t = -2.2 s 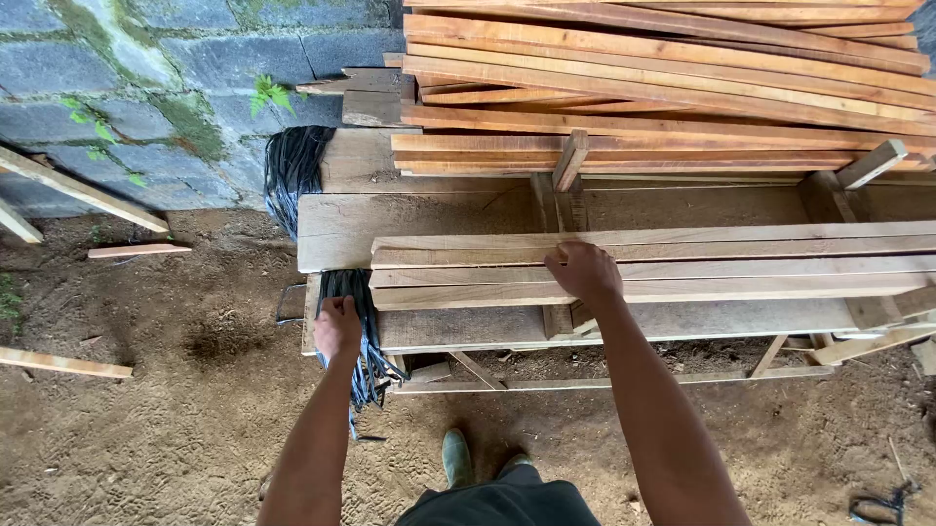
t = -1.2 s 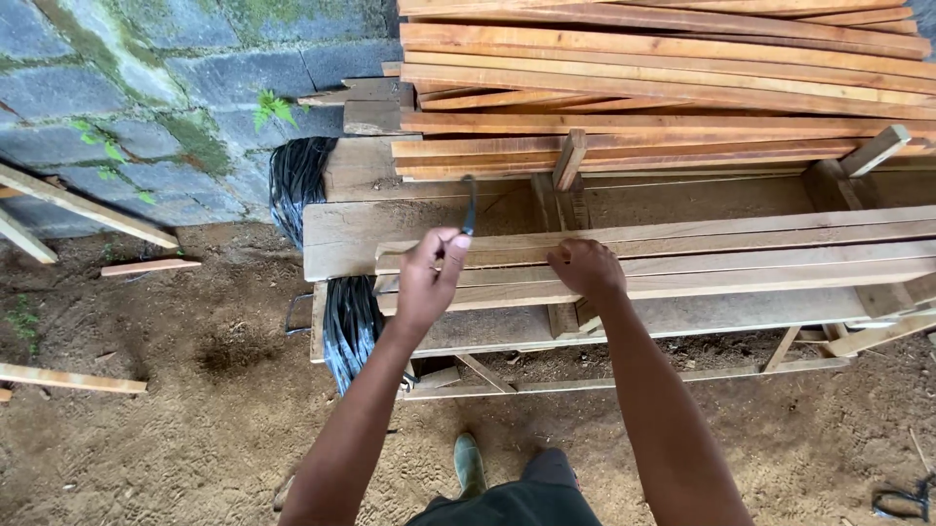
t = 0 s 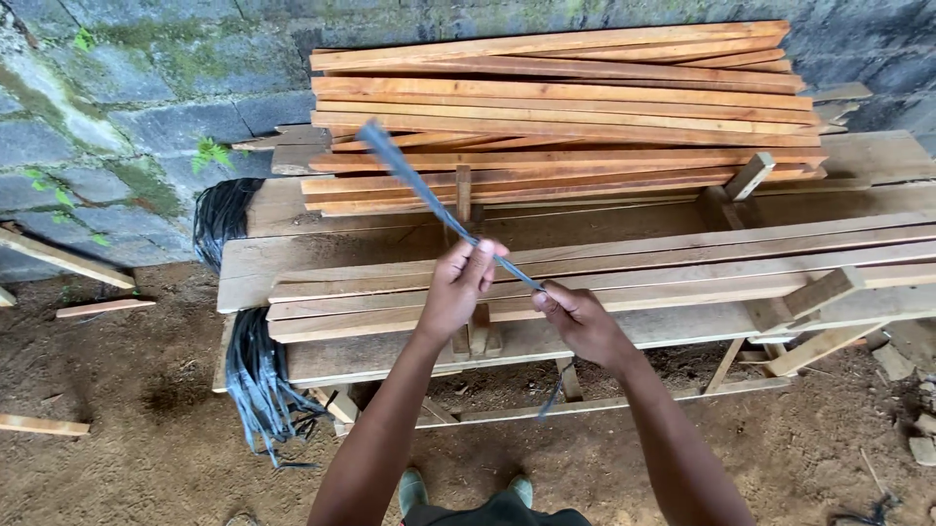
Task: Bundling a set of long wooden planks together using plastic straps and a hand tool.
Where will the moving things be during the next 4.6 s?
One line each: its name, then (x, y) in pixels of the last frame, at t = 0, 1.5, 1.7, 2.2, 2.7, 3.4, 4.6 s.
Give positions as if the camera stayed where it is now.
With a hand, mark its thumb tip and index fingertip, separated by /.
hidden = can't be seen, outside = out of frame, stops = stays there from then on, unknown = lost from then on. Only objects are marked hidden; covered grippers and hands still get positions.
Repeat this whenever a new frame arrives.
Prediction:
black plastic strap: (497, 259) (436, 161) (429, 162) (456, 172) (528, 177) (551, 206) (527, 255)
left hand: (485, 244)/(504, 253) (413, 142)/(433, 147) (398, 146)/(418, 150) (424, 162)/(440, 165) (549, 187)/(557, 188) (495, 221)/(496, 224) (564, 333)/(551, 335)
right hand: (543, 301)/(535, 321) (570, 198)/(568, 197) (596, 198)/(593, 198) (644, 183)/(644, 186) (562, 204)/(556, 163) (592, 212)/(591, 210) (553, 261)/(547, 273)

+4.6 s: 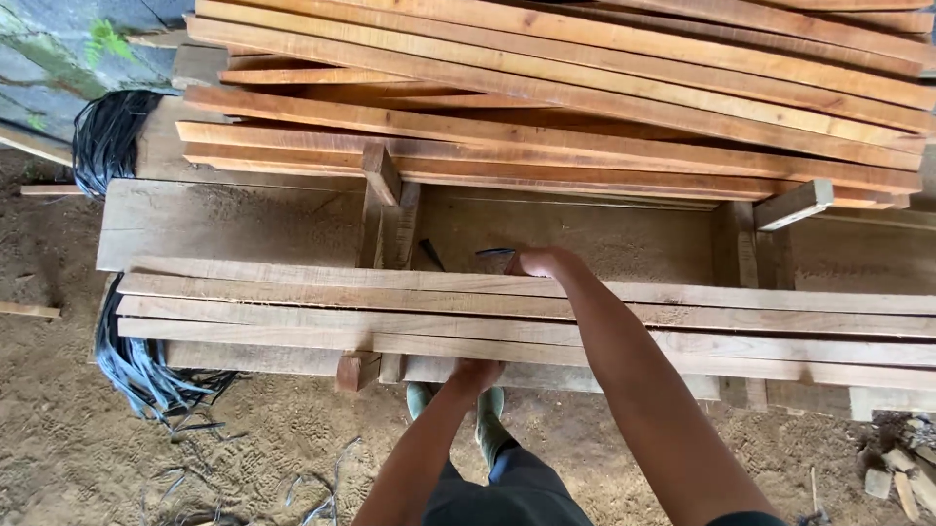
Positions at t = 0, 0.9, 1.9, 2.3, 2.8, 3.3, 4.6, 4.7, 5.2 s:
black plastic strap: (491, 253) (517, 266) (473, 307) (413, 389) (442, 400) (436, 330) (455, 295) stops
left hand: (509, 361)/(495, 357) (468, 362)/(476, 355) (424, 421)/(438, 410) (405, 430)/(419, 417) (437, 425)/(453, 414) (431, 408)/(446, 395) (447, 252)/(462, 236) (446, 255)/(457, 240) (450, 258)/(455, 241)
right hand: (521, 266)/(514, 273) (520, 276)/(538, 285) (459, 334)/(454, 325) (442, 302)/(444, 307) (455, 329)/(453, 324) (426, 363)/(436, 373) (469, 236)/(462, 231) (471, 237)/(461, 232) (458, 227)/(464, 264)

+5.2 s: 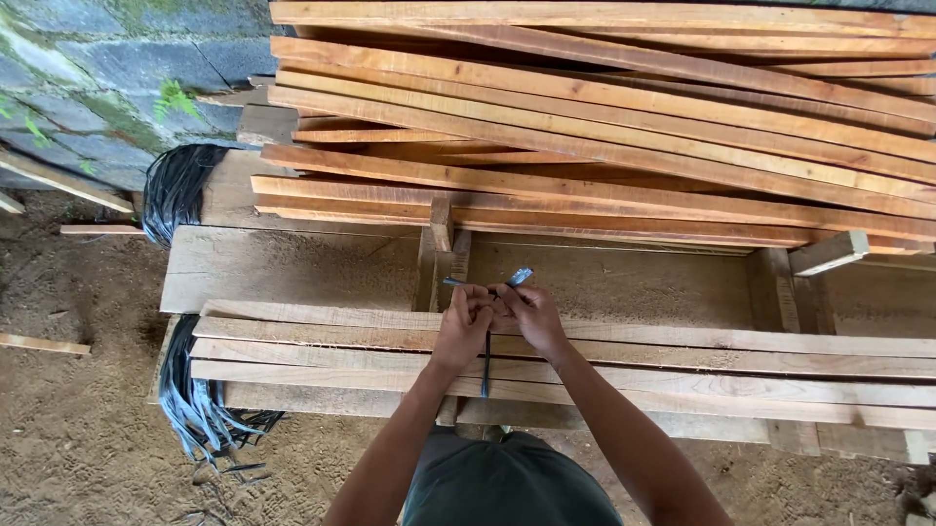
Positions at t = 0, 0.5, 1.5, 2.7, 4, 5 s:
left hand: (485, 311)/(488, 295) (488, 308)/(495, 313) (481, 306)/(477, 323) (463, 297)/(472, 302) (477, 300)/(479, 304) (484, 299)/(477, 317)
right hand: (496, 284)/(501, 319) (504, 286)/(497, 292) (502, 292)/(492, 298) (504, 269)/(502, 287) (503, 278)/(499, 283) (493, 297)/(498, 297)

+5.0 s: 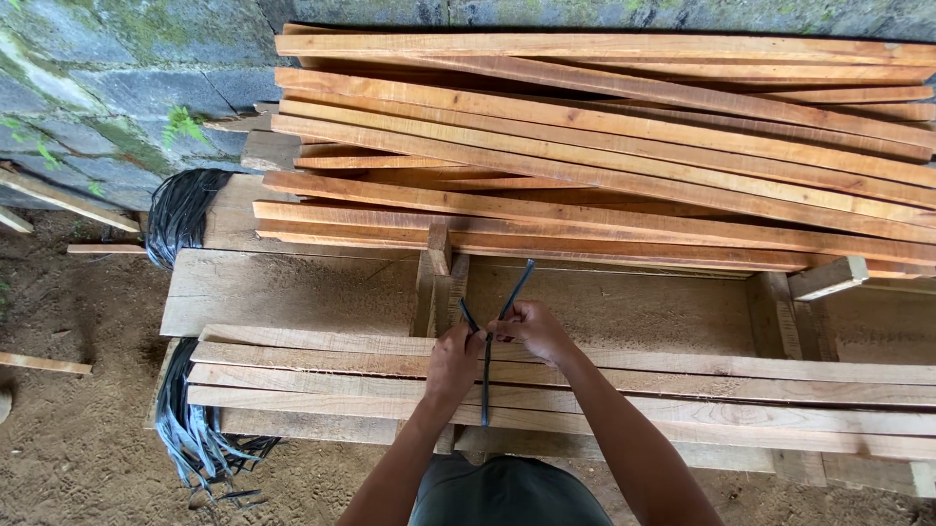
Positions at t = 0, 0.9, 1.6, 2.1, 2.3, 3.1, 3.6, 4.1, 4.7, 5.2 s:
left hand: (483, 330)/(476, 347) (480, 333)/(488, 345) (481, 332)/(491, 341) (484, 335)/(492, 340) (482, 334)/(491, 340) (484, 329)/(494, 335) (472, 321)/(480, 329) (474, 329)/(486, 347) (459, 338)/(474, 358) (469, 351)/(481, 364)
right hand: (492, 327)/(497, 327) (489, 315)/(500, 318) (492, 314)/(498, 320) (490, 315)/(498, 322) (490, 315)/(499, 320) (492, 310)/(503, 319) (504, 303)/(501, 312) (493, 283)/(500, 298) (487, 284)/(490, 298) (475, 284)/(476, 303)

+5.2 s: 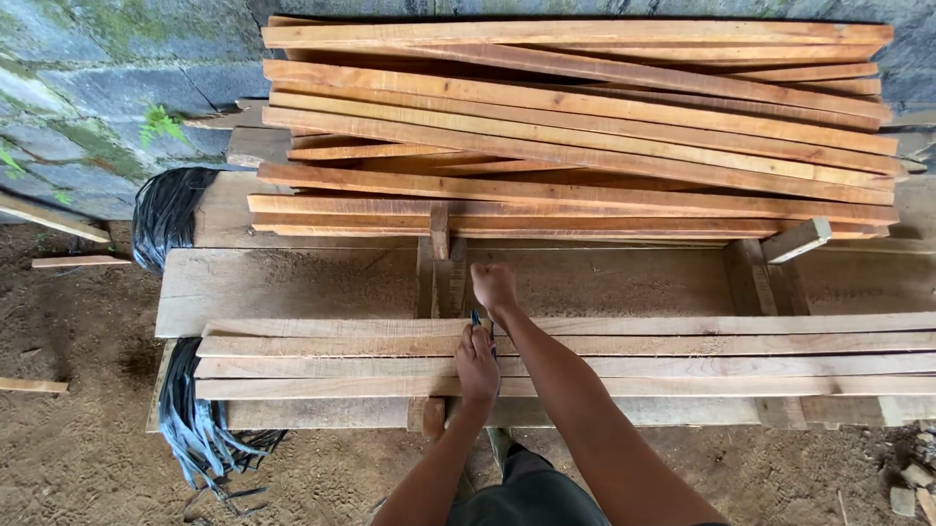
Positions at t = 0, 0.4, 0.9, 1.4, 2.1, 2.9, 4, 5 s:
black plastic strap: (491, 339) (487, 326) (491, 349) (487, 328) (493, 359) (493, 367) (494, 369) (479, 358)

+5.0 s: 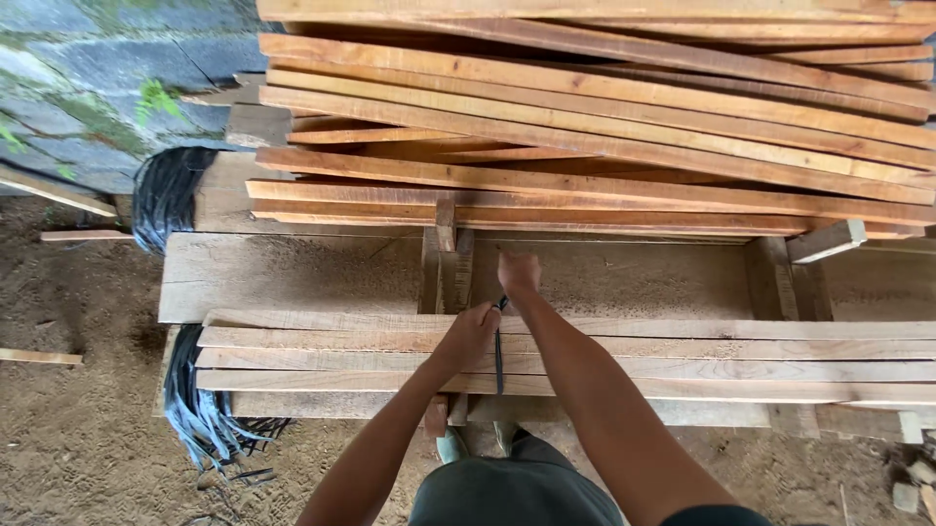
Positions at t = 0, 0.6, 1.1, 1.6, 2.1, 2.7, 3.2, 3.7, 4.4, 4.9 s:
black plastic strap: (499, 348) (508, 359) stops
left hand: (495, 309)/(494, 329) (475, 282)/(484, 301) (489, 305)/(479, 306) (489, 303)/(493, 319) (510, 300)/(514, 319) (507, 318)/(505, 296) (507, 313)/(502, 303) (506, 309)/(501, 305) (503, 327)/(480, 313) (504, 325)/(480, 327)
right hand: (505, 257)/(506, 274) (511, 335)/(505, 328) (500, 337)/(499, 334) (501, 341)/(495, 331) (542, 331)/(514, 314) (512, 287)/(498, 269) (506, 288)/(510, 274) (510, 322)/(504, 310) stops

